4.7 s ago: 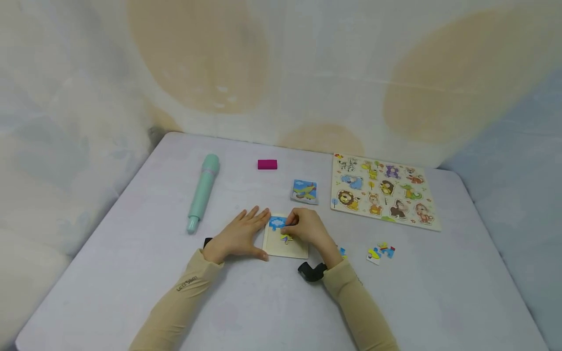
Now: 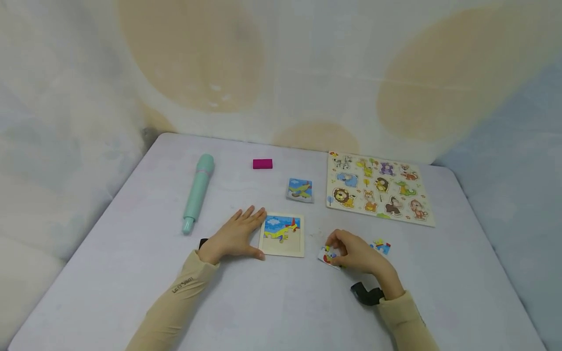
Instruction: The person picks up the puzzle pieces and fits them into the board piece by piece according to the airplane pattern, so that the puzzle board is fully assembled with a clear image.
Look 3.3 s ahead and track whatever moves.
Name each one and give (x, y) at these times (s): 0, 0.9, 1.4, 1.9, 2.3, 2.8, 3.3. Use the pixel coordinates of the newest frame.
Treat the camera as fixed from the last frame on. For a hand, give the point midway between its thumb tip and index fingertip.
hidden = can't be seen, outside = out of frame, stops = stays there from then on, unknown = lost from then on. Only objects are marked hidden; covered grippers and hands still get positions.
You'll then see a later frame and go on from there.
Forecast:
red airplane nose puzzle piece: (327, 255) (328, 254) (329, 251) (332, 249) (330, 247) (289, 236) (271, 244)
right hand: (331, 255) (331, 254) (331, 248) (333, 247) (328, 241) (290, 228) (269, 236)

